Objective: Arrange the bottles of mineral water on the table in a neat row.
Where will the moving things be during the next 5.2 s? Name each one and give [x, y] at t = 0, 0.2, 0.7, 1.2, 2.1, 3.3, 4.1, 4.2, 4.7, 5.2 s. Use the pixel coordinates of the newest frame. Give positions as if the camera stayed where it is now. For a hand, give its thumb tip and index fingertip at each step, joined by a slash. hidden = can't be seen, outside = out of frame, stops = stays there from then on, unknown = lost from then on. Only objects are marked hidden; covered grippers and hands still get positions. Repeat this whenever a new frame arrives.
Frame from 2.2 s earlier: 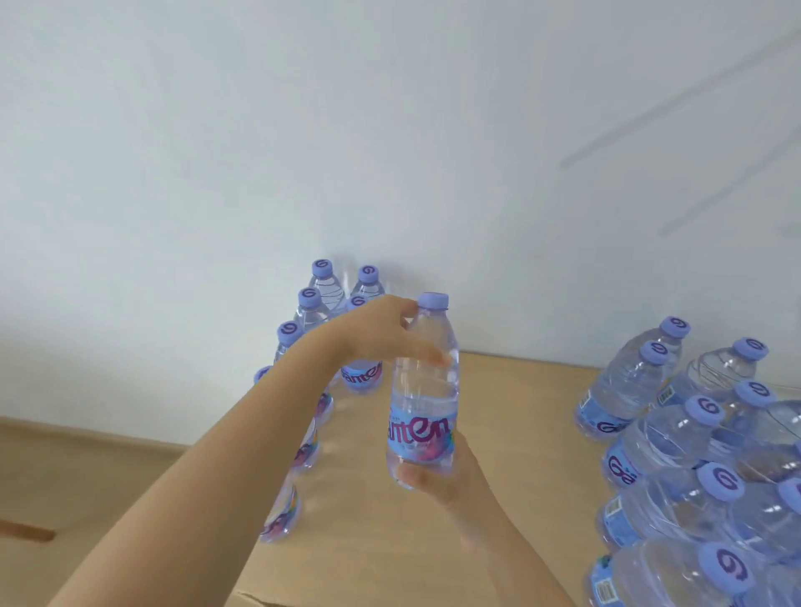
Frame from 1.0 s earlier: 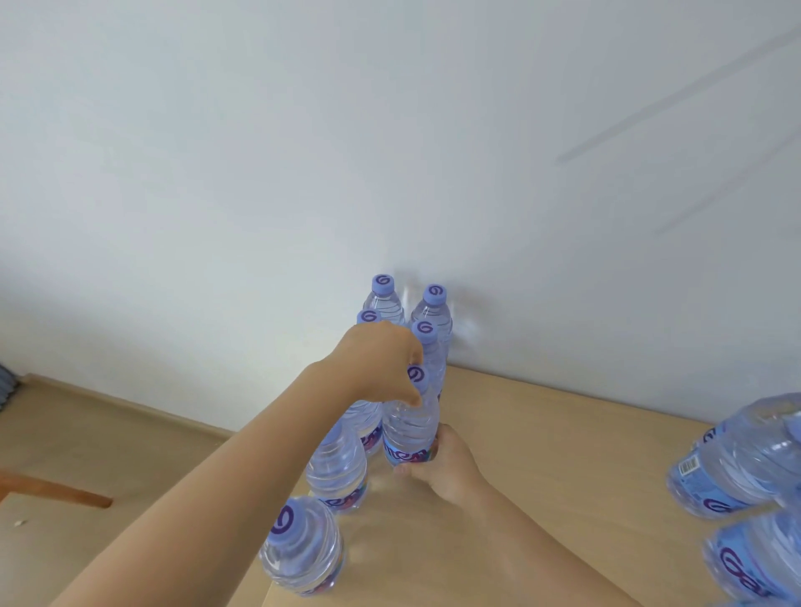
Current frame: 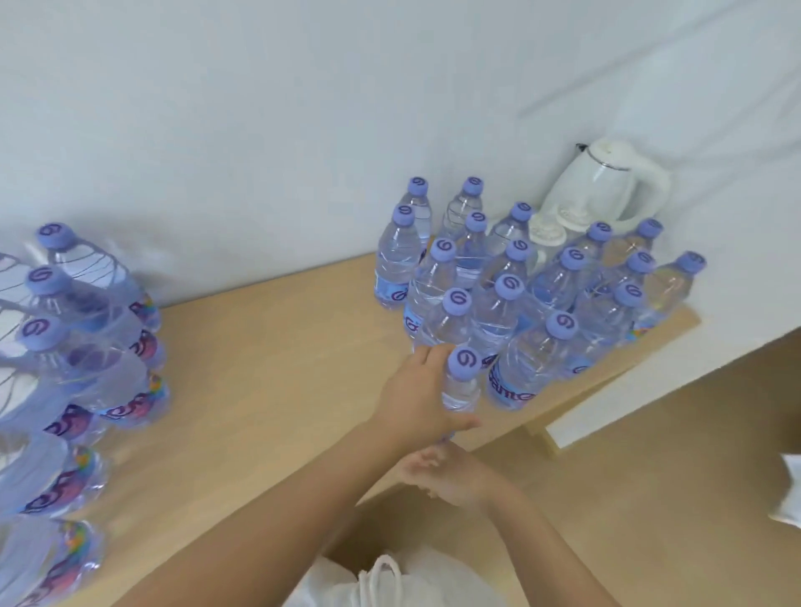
water bottle with purple cap: [458, 390] [446, 397] [299, 399] [104, 428] [89, 439] [100, 426] stops
water bottle with purple cap: [444, 328] [444, 328] [444, 328] [444, 328] [444, 328] [441, 341] [201, 417] [168, 461] [130, 492] [141, 494]
left hand: [483, 419]/[462, 347] [465, 402]/[453, 352] [316, 348]/[316, 319] [121, 411]/[128, 347] [56, 409]/[39, 384] [466, 343]/[438, 309] [174, 335]/[140, 342] [122, 369]/[102, 394] [55, 481]/[47, 433] [62, 478]/[70, 424]
right hand: [398, 469]/[402, 476] [431, 456]/[450, 451] [320, 478]/[290, 423] [156, 491]/[152, 433] [122, 496]/[130, 440] [429, 400]/[443, 394] [223, 528]/[217, 453] [191, 566]/[188, 484] [139, 581]/[149, 512] [130, 564]/[144, 485]

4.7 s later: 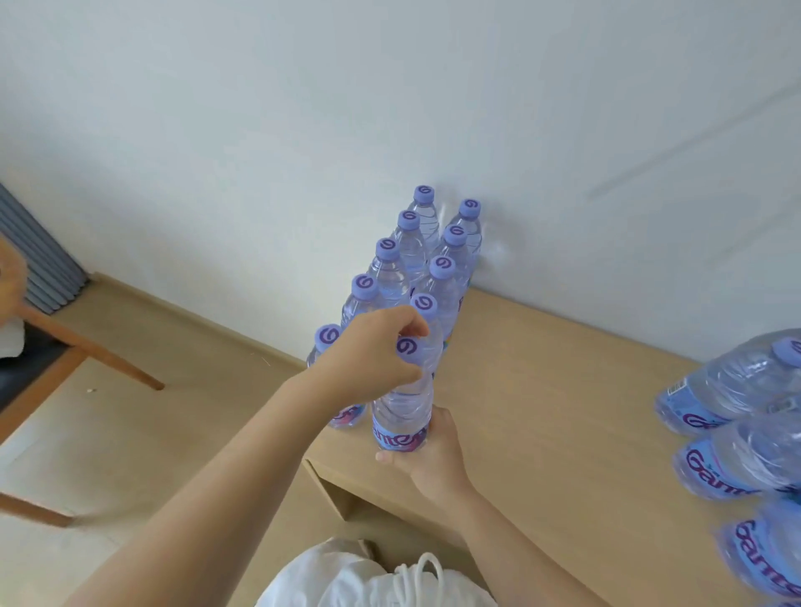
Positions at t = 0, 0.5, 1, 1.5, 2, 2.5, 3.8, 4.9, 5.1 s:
water bottle with purple cap: [403, 398] [403, 403] [386, 402] stops
water bottle with purple cap: [738, 457] [738, 457] [738, 457] [746, 447] [672, 429] [566, 341] [504, 252] stops
water bottle with purple cap: [726, 389] [726, 389] [726, 389] [726, 389] [726, 389] [726, 389] [726, 389] [681, 346] [662, 334]
left hand: [416, 365]/[429, 334] [417, 366]/[436, 336] [714, 452]/[717, 414] [746, 487]/[738, 434] [687, 433]/[664, 427] [574, 405]/[553, 381] [527, 327]/[492, 314] [666, 420]/[633, 374] [641, 418]/[635, 391]
right hand: [374, 458]/[399, 419] [371, 441]/[404, 399] [605, 470]/[618, 477] [754, 497]/[783, 475] [669, 401]/[659, 382] [565, 312]/[554, 310] [515, 270]/[533, 257] [714, 292]/[732, 312] [695, 295]/[668, 279]

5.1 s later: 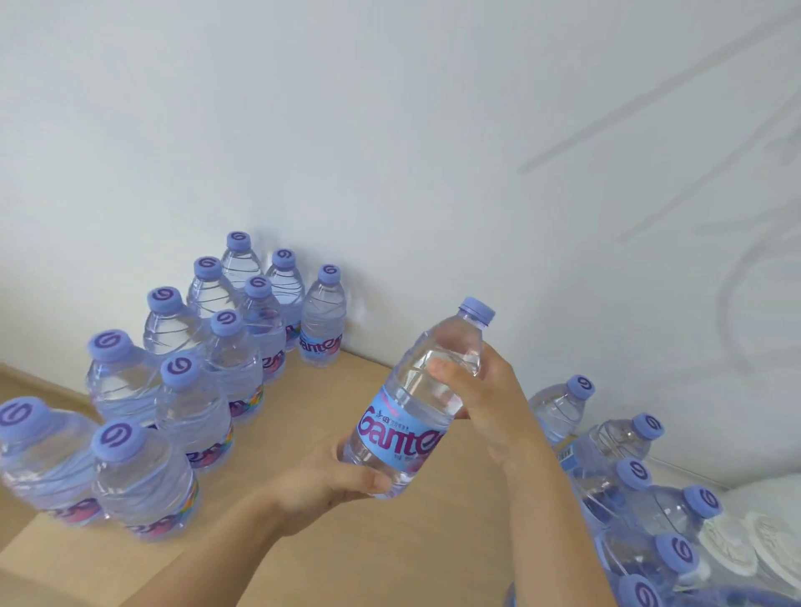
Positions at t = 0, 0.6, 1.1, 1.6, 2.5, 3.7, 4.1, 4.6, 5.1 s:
water bottle with purple cap: [417, 400] [325, 364] [304, 339] [311, 338] stops
water bottle with purple cap: [607, 494] [607, 494] [607, 494] [607, 494] [533, 464] [284, 385] [286, 385] [290, 392] [290, 392]
water bottle with purple cap: outside outside outside outside outside outside outside outside [560, 590]
left hand: [387, 496]/[403, 459] [322, 446]/[305, 409] [327, 405]/[304, 377] [356, 418]/[330, 405] [469, 542]/[449, 452] [303, 455]/[293, 435] [301, 455]/[285, 438] outside/[499, 560] outside/[492, 519]
right hand: [427, 365]/[426, 345] [309, 358]/[341, 335] [287, 347]/[314, 319] [355, 367]/[380, 338] [563, 416]/[575, 441] [249, 375]/[289, 349] [250, 386]/[304, 341] [615, 555]/[690, 529] [571, 540]/[614, 571]

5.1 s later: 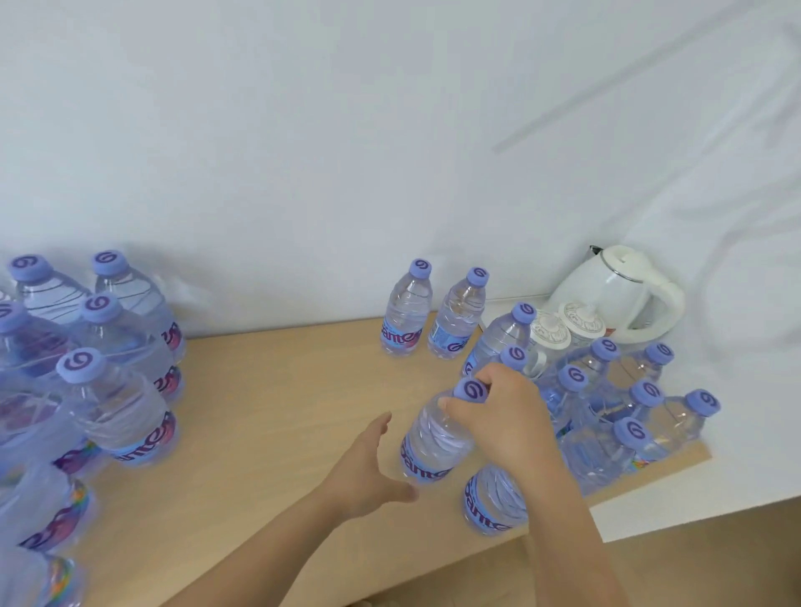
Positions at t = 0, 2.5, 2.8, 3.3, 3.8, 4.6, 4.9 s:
water bottle with purple cap: [441, 432] [111, 478] stops
water bottle with purple cap: [497, 498] [497, 498] [506, 475] [363, 445] [133, 538] [70, 577] [72, 559]
left hand: [419, 491]/[391, 410] [488, 570]/[473, 492] [464, 559]/[443, 470] [364, 543]/[358, 507] [201, 599]/[141, 564] outside [288, 533]/[281, 526]
right hand: [441, 392]/[475, 395] [527, 443]/[597, 403] [483, 463]/[502, 444] [338, 416]/[363, 370] [78, 577]/[114, 493] outside/[70, 523] [221, 414]/[247, 378]

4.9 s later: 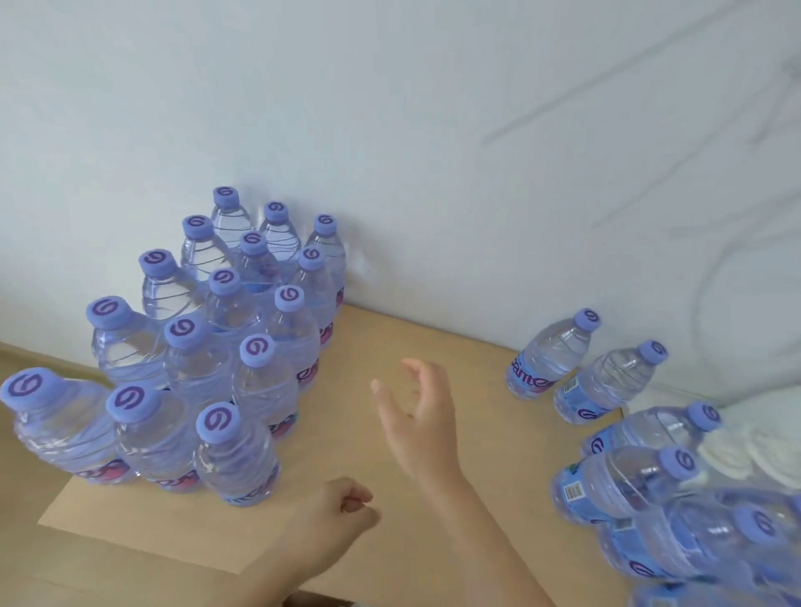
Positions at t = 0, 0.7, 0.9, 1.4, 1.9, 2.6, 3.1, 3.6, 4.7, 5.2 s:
water bottle with purple cap: [549, 355] [537, 349] [493, 346] [436, 346] [374, 284] [365, 277] [369, 270] stops
left hand: [375, 513]/[371, 504] [464, 413]/[453, 375] [476, 423]/[460, 371] [438, 436]/[422, 385] [393, 366]/[362, 338] [373, 348]/[356, 330] unknown
right hand: [369, 382]/[395, 360] [522, 324]/[552, 320] [509, 300]/[523, 297] [440, 295]/[451, 291] [353, 282]/[384, 262] [345, 275]/[377, 253] [275, 482]/[287, 438] [237, 509]/[242, 452] [496, 373]/[506, 360] [594, 349]/[626, 355]

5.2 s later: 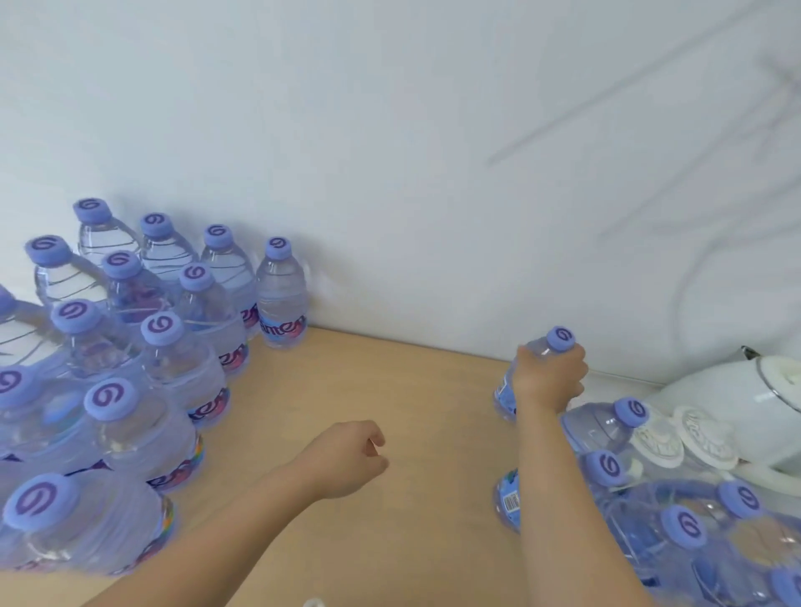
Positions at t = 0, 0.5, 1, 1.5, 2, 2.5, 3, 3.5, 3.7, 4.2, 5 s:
water bottle with purple cap: [532, 373] [363, 357] [301, 346] [268, 329] stops
water bottle with purple cap: [569, 486] [569, 486] [569, 486] [569, 486] [569, 486] [544, 480] [427, 433] [315, 389] [280, 373] [258, 383] [249, 381]
water bottle with purple cap: [598, 428] [598, 428] [598, 428] [598, 428] [598, 428] [598, 428] [598, 428] [598, 428] [598, 428] [598, 428] [575, 435]
left hand: [387, 452]/[383, 435] [366, 458]/[370, 426] [302, 424]/[291, 385] unknown
right hand: [526, 348]/[557, 351] [357, 329]/[377, 301] [274, 344]/[306, 324] [234, 339]/[282, 310] [280, 354]/[319, 322] [545, 458]/[593, 446] [424, 409]/[439, 390] [260, 366]/[320, 345] [223, 361]/[286, 333] [201, 389]/[265, 347] [586, 400]/[619, 408]

